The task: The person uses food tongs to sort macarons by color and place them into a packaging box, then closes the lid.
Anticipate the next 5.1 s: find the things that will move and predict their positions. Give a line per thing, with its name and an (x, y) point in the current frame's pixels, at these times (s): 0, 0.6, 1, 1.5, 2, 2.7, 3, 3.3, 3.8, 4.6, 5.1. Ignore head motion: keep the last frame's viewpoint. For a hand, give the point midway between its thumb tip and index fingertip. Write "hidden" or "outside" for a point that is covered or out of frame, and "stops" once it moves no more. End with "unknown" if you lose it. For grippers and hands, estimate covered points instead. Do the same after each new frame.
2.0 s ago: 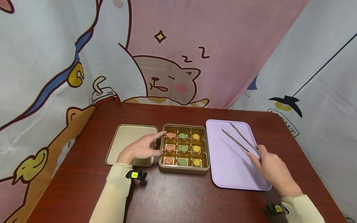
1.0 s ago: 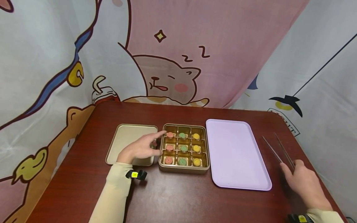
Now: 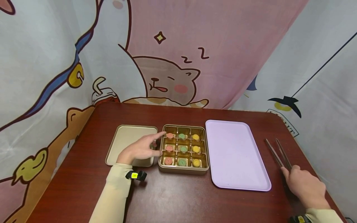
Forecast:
left hand: (168, 142) (168, 142) (168, 142) (168, 142) (156, 140) (131, 139) (119, 141) (118, 143) (119, 140) (116, 138) (113, 133)
right hand: (295, 176) (294, 176) (294, 170) (265, 151) (230, 141) (188, 138) (174, 137) (170, 138) (169, 138) (167, 137) (164, 137)

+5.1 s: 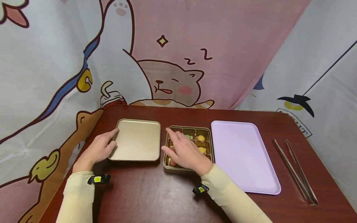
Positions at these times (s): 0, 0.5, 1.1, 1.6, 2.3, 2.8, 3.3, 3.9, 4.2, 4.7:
square gold tin lid: (136, 140) (144, 139) (155, 140) (177, 142) (192, 145) (192, 142) (192, 132) (191, 140) (191, 144) (189, 146)
left hand: (119, 134) (125, 132) (137, 135) (161, 139) (175, 141) (171, 137) (169, 134) (172, 125) (174, 129) (174, 132)
right hand: (168, 138) (168, 138) (181, 139) (203, 141) (219, 144) (221, 143) (222, 138) (215, 131) (215, 134) (213, 138)

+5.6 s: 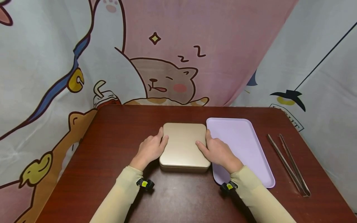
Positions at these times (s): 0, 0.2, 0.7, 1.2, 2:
left hand: (169, 132) (169, 132) (178, 131) (180, 131) (178, 140)
right hand: (207, 136) (207, 136) (203, 132) (200, 134) (199, 142)

